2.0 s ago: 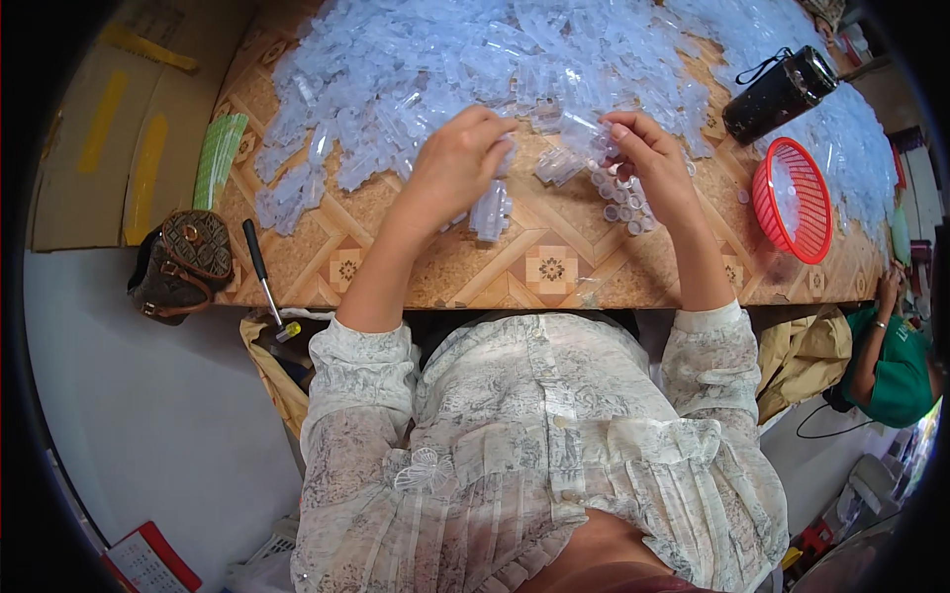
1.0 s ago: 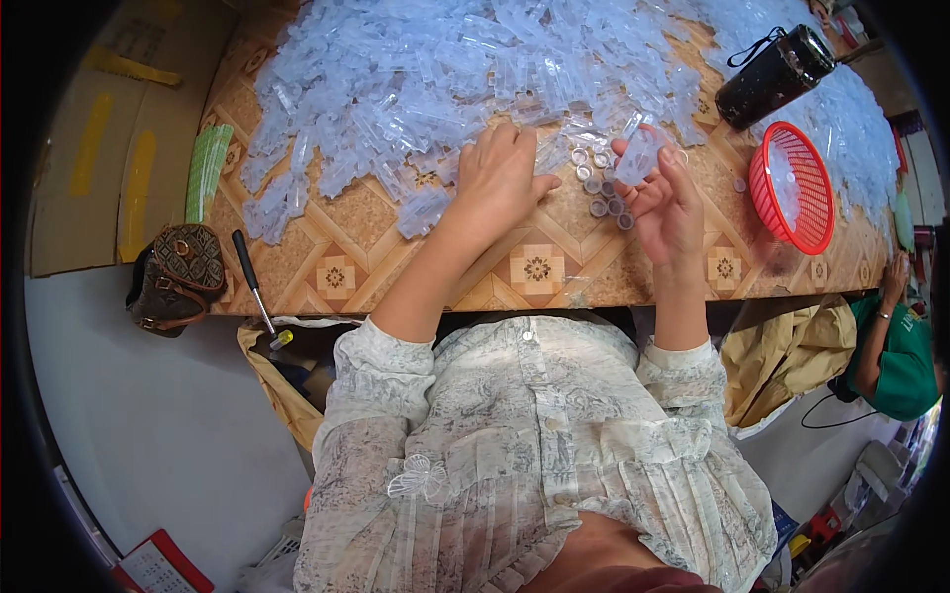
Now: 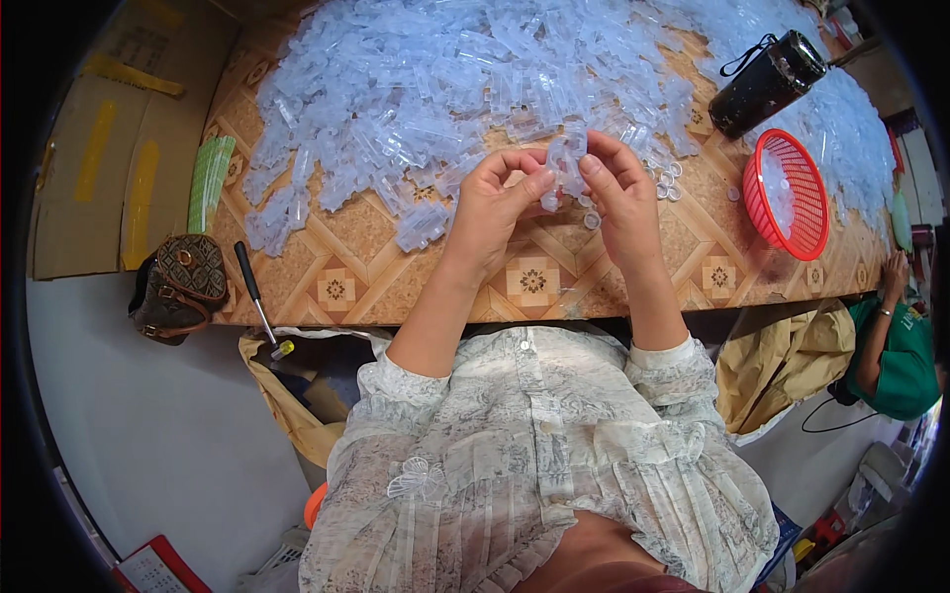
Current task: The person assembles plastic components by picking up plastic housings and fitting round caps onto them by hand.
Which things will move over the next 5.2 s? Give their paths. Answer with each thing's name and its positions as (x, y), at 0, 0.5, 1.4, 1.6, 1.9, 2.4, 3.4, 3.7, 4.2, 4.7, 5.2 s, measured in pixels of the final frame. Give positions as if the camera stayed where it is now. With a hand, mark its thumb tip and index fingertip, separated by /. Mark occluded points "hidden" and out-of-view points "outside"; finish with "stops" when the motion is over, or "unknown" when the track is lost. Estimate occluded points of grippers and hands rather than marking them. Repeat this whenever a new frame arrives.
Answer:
bunch of clear plastic housings: (570, 160) (589, 154) hidden hidden hidden hidden hidden hidden (569, 110) (568, 102) (565, 89)
left hand: (552, 180)/(542, 158) (546, 167)/(523, 130) (477, 165)/(454, 113) (495, 164)/(472, 111) (491, 154)/(473, 111) (417, 103)/(399, 60) (417, 104)/(422, 87) (412, 101)/(405, 86) (489, 123)/(485, 98) (437, 84)/(458, 69) (478, 59)/(472, 51)
right hand: (585, 159)/(582, 137) (607, 150)/(594, 132) (523, 87)/(521, 63) (518, 88)/(506, 54) (534, 77)/(539, 60) (593, 128)/(585, 112) (548, 162)/(547, 133) (527, 159)/(527, 120) (564, 120)/(580, 88) (561, 118)/(577, 85) (558, 104)/(573, 73)

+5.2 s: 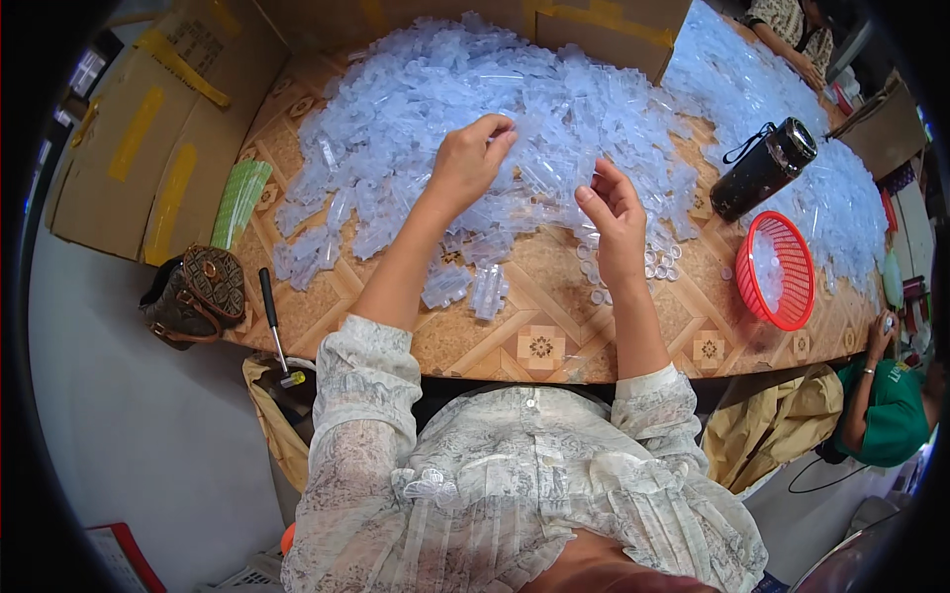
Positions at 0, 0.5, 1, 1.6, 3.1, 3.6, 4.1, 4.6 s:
bunch of clear plastic housings: (585, 175) (564, 174) (559, 182) (546, 178) (600, 180) (596, 177) (610, 184) (612, 184)
left hand: (512, 139)/(507, 129) (545, 177)/(546, 162) (526, 175)/(531, 156) (516, 187)/(526, 159) (449, 113)/(474, 100) (458, 129)/(476, 102) (519, 154)/(529, 138) (479, 97)/(478, 62)
right hand: (578, 189)/(593, 160) (574, 186)/(578, 159) (579, 188)/(565, 168) (556, 204)/(572, 170) (605, 185)/(607, 163) (601, 186)/(601, 165) (623, 179)/(618, 167) (623, 185)/(617, 172)

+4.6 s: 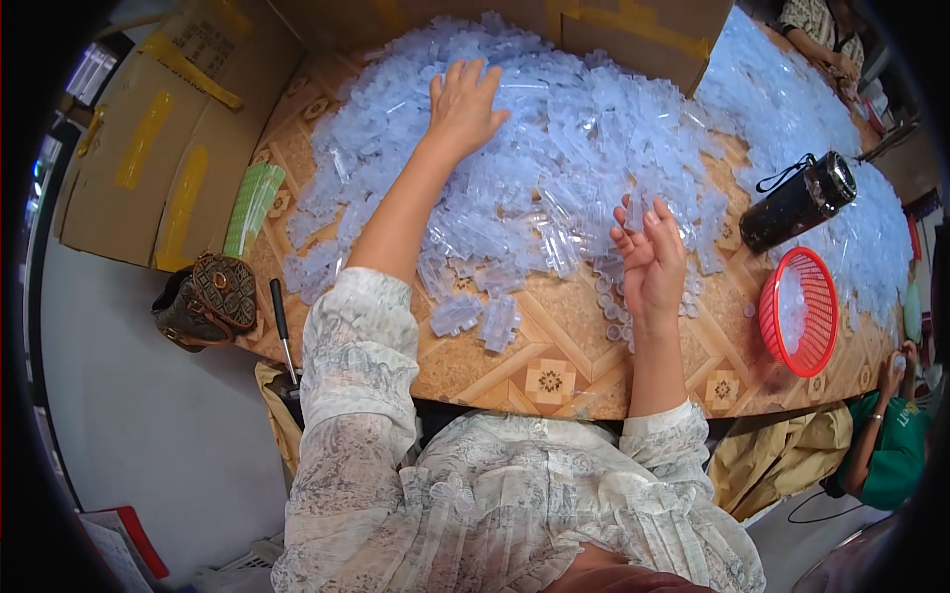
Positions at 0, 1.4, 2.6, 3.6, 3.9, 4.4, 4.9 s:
bunch of clear plastic housings: (638, 211) (628, 209) (613, 203) (575, 208) (575, 209) (570, 223) (574, 216)
left hand: (501, 106)/(499, 69) (527, 139)/(551, 116) (560, 202)/(560, 186) (549, 201)/(561, 187) (580, 238)/(571, 187) (550, 204)/(565, 196) (552, 211)/(561, 189)
right hand: (650, 215)/(645, 196) (638, 212)/(633, 192) (617, 225)/(629, 192) (582, 235)/(598, 199) (585, 235)/(597, 200) (573, 241)/(589, 199) (576, 244)/(601, 198)

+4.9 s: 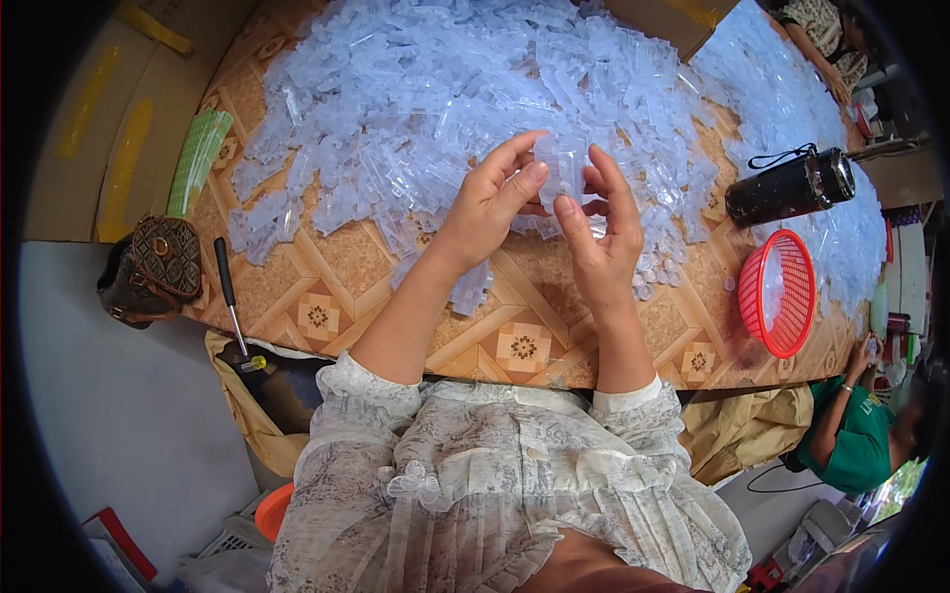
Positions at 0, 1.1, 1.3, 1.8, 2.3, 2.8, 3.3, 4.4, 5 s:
bunch of clear plastic housings: (561, 170) (563, 181) (560, 181) (569, 178) (569, 177) (576, 182) (562, 182) (533, 226) (520, 217)
left hand: (539, 163)/(546, 139) (560, 202)/(559, 142) (557, 203)/(560, 144) (566, 193)/(565, 140) (563, 195)/(561, 140) (571, 186)/(567, 145) (560, 190)/(562, 159) (522, 217)/(537, 198) (509, 225)/(522, 194)
right hand: (560, 202)/(592, 153) (562, 217)/(585, 164) (562, 217)/(584, 164) (560, 215)/(589, 159) (569, 212)/(590, 166) (568, 210)/(596, 159) (560, 214)/(583, 177) (598, 259)/(598, 243) (550, 276)/(549, 248)

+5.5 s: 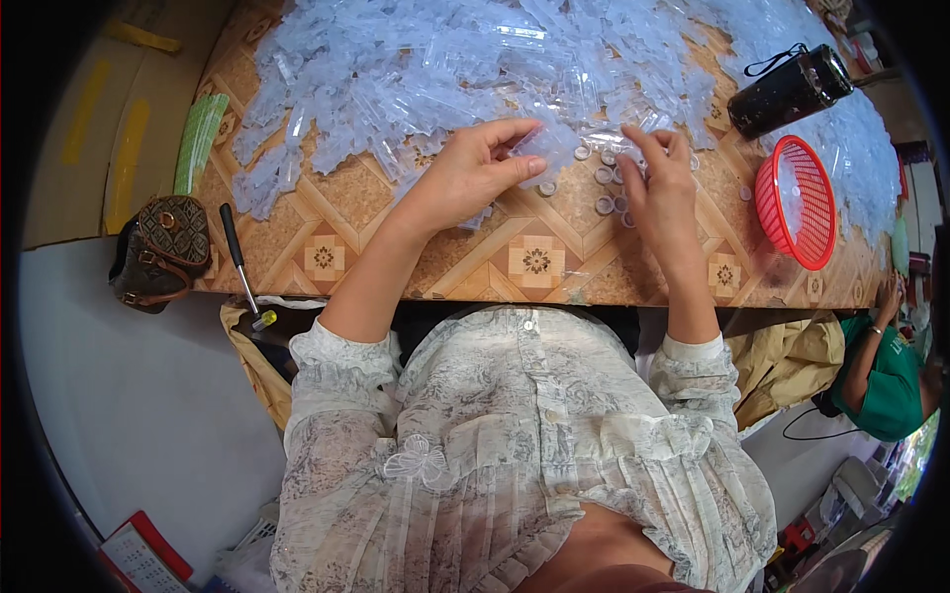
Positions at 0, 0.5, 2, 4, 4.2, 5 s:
bunch of clear plastic housings: (546, 150) (553, 169) (558, 171) (343, 322) (354, 355) hidden
left hand: (542, 163)/(538, 130) (537, 184)/(550, 142) (535, 175)/(547, 132) (326, 333)/(335, 310) (327, 362)/(353, 337) (460, 203)/(460, 182)
right hand: (621, 160)/(624, 134) (576, 180)/(578, 149) (580, 186)/(576, 146) (349, 307)/(348, 298) (359, 348)/(353, 323) (579, 139)/(582, 116)

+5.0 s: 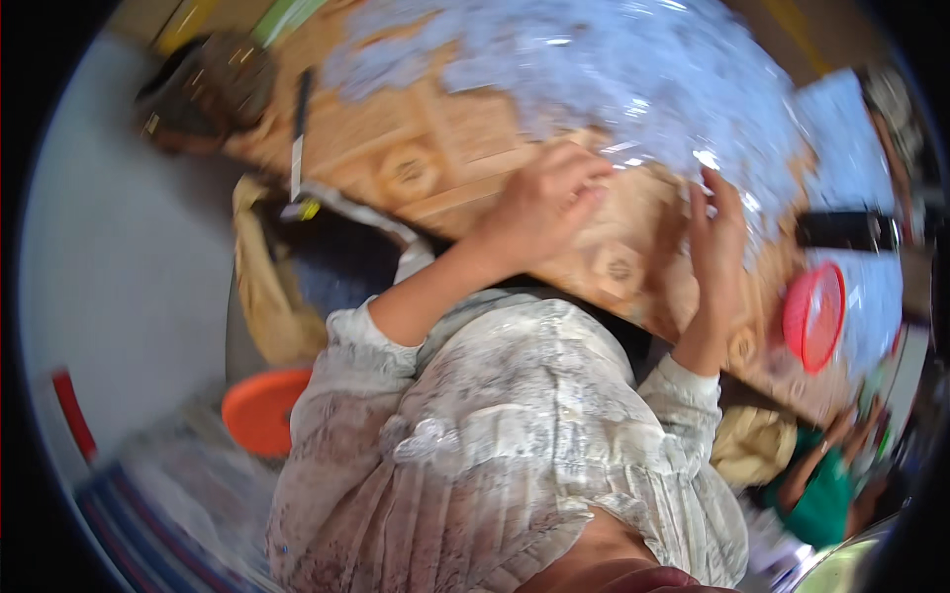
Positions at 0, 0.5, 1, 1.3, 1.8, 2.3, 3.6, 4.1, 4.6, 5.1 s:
handful of clear plastic housings: hidden hidden (692, 161) (681, 157) (704, 137) (697, 137) (685, 138) (696, 133) (757, 162) (749, 153)
left hand: (597, 189)/(606, 171) (628, 176)/(634, 138) (614, 140)/(612, 115) (644, 125)/(647, 121) (677, 113)/(683, 108) (682, 129)/(686, 113) (677, 118)/(682, 115) (685, 134)/(681, 99) (649, 78)/(673, 32) (668, 89)/(701, 69)
right hand: (697, 188)/(705, 172) (700, 194)/(718, 176) (702, 175)/(708, 161) (728, 177)/(713, 152) (730, 161)/(739, 134) (705, 158)/(723, 136) (701, 166)/(698, 138) (721, 168)/(723, 140) (774, 185)/(759, 153) (765, 175)/(752, 147)

